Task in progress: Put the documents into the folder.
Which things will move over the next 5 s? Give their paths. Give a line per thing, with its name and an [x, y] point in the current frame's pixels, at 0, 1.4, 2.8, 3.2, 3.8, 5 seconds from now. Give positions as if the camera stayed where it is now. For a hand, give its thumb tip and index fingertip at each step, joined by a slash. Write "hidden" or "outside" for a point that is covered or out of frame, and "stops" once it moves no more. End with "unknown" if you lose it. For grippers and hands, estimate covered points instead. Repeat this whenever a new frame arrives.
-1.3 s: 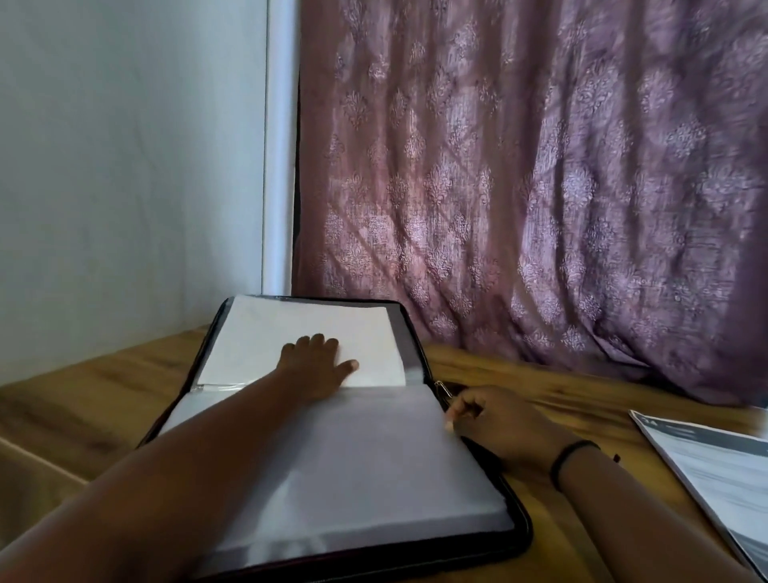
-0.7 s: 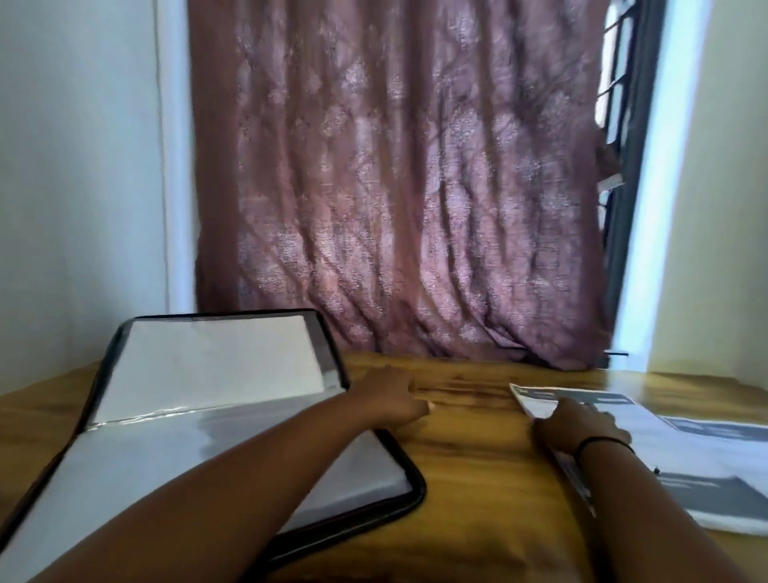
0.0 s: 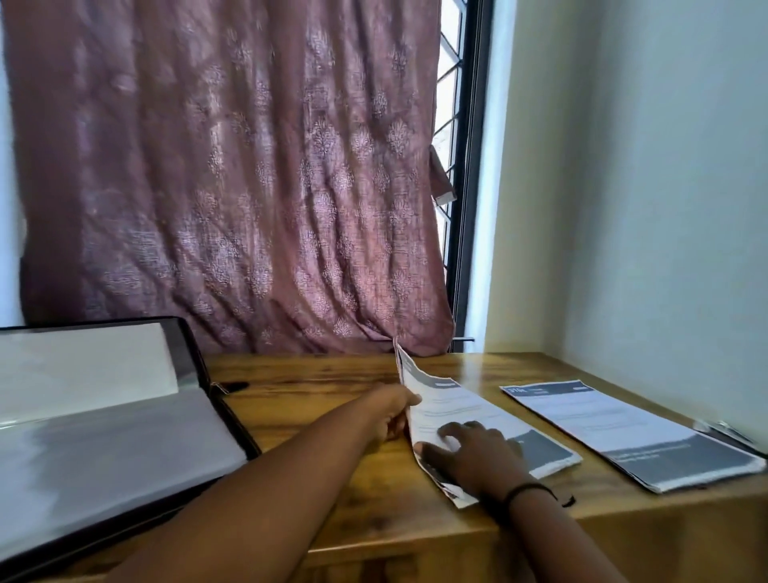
black zippered document folder: [96, 421] [19, 423] [177, 424] hidden hidden hidden
printed document numbered 34: [474, 427] [303, 314] [350, 365] hidden hidden hidden
left hand: [416, 403]/[417, 403] [186, 376]/[144, 366] [261, 454]/[276, 441] unknown
right hand: [417, 443]/[436, 432] [342, 343]/[352, 344] [405, 381]/[409, 367] unknown

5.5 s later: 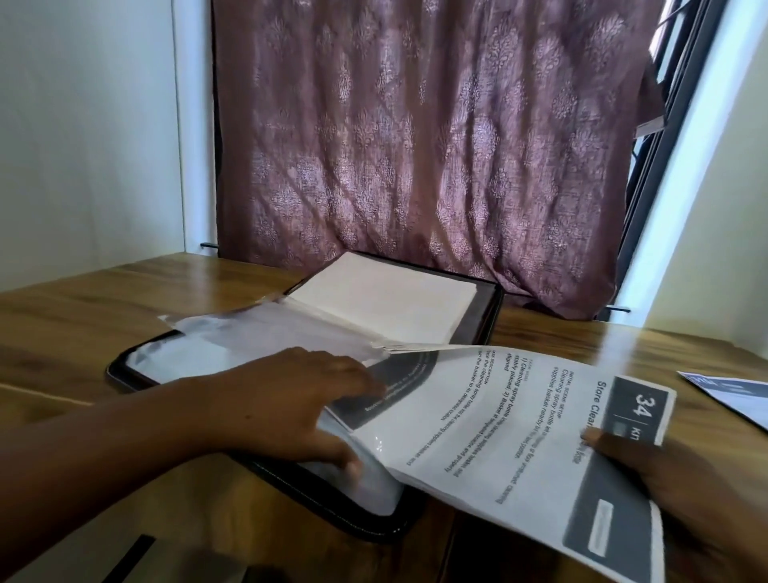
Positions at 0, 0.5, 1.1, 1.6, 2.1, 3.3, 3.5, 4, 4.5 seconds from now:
black zippered document folder: [342, 355] [342, 346] [342, 352] [346, 349] [349, 343] [345, 337] stops
printed document numbered 34: [504, 427] [505, 409] [452, 417] [392, 396] [317, 360] [356, 368] stops
printed document numbered 3104: [738, 394] [738, 394] [738, 394] [738, 394] [738, 394] outside outside [648, 385] [595, 300]
left hand: [369, 465]/[398, 390] [350, 420]/[377, 372] [328, 404]/[336, 406] [311, 410]/[330, 372] [297, 405]/[313, 397] outside/[744, 450] outside/[733, 440] [556, 343]/[566, 337] [408, 405]/[415, 350]
right hand: [572, 444]/[560, 437] [572, 408]/[555, 407] [516, 407]/[504, 411] [481, 401]/[473, 403] [401, 376]/[392, 381] outside outside [650, 371]/[687, 341] [617, 388]/[619, 380]

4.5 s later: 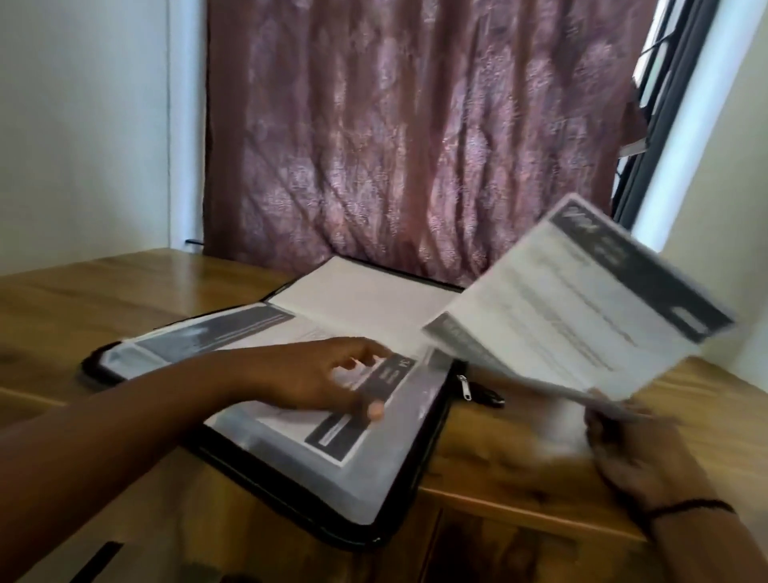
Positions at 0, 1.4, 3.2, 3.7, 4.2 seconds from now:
black zippered document folder: [324, 355] [348, 362] [329, 359] hidden hidden
printed document numbered 34: [282, 367] [366, 276] hidden hidden hidden
printed document numbered 3104: [576, 313] [630, 331] hidden hidden hidden
left hand: [391, 411]/[400, 356] [396, 212]/[394, 212] unknown
right hand: [595, 398]/[597, 391] [648, 398]/[636, 401] unknown

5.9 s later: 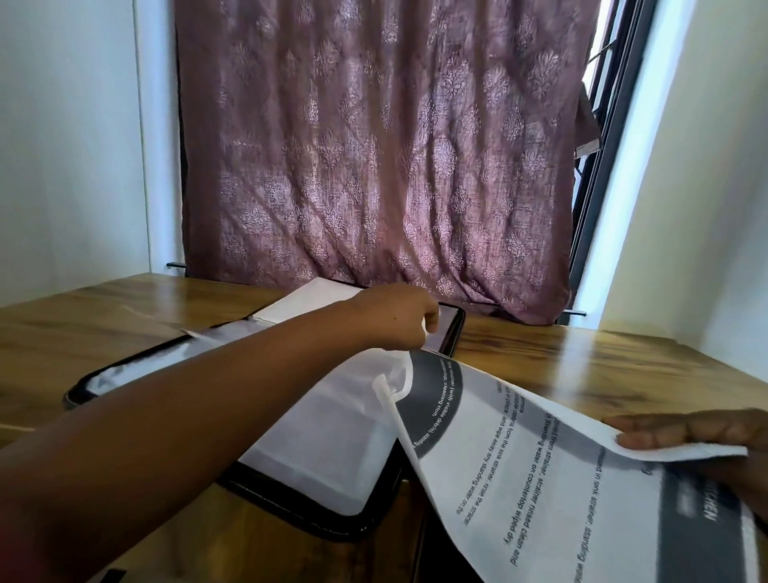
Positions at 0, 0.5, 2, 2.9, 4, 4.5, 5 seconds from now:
black zippered document folder: hidden hidden [284, 371] [303, 361] [340, 340] [317, 374] [263, 391]
printed document numbered 3104: hidden hidden [402, 414] [320, 387] [320, 387] hidden hidden

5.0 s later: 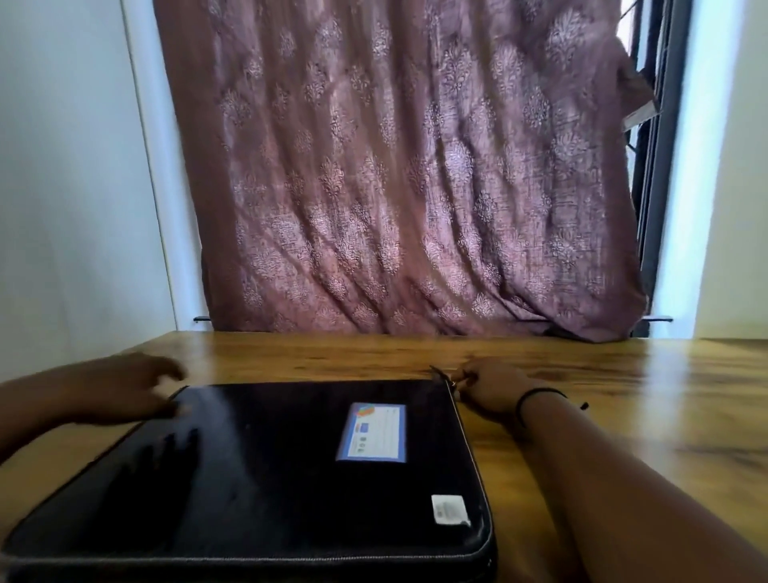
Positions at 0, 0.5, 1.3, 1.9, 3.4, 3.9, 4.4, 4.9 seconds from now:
black zippered document folder: [270, 469] [307, 465] [256, 462] [268, 487] [391, 446] [376, 447] [371, 444] [356, 448]
left hand: [198, 389]/[193, 363] [453, 373]/[447, 377] [422, 358]/[416, 350] [387, 522]/[392, 442] [498, 565]/[484, 440] [470, 516]/[464, 435] [454, 463]/[445, 456] [299, 440]/[310, 397]
right hand: [454, 392]/[449, 387] [466, 392]/[472, 389] [512, 529]/[499, 516] [529, 480]/[540, 498] [597, 506]/[598, 531] [502, 552]/[484, 572] [312, 536]/[302, 568] [417, 487]/[434, 422]

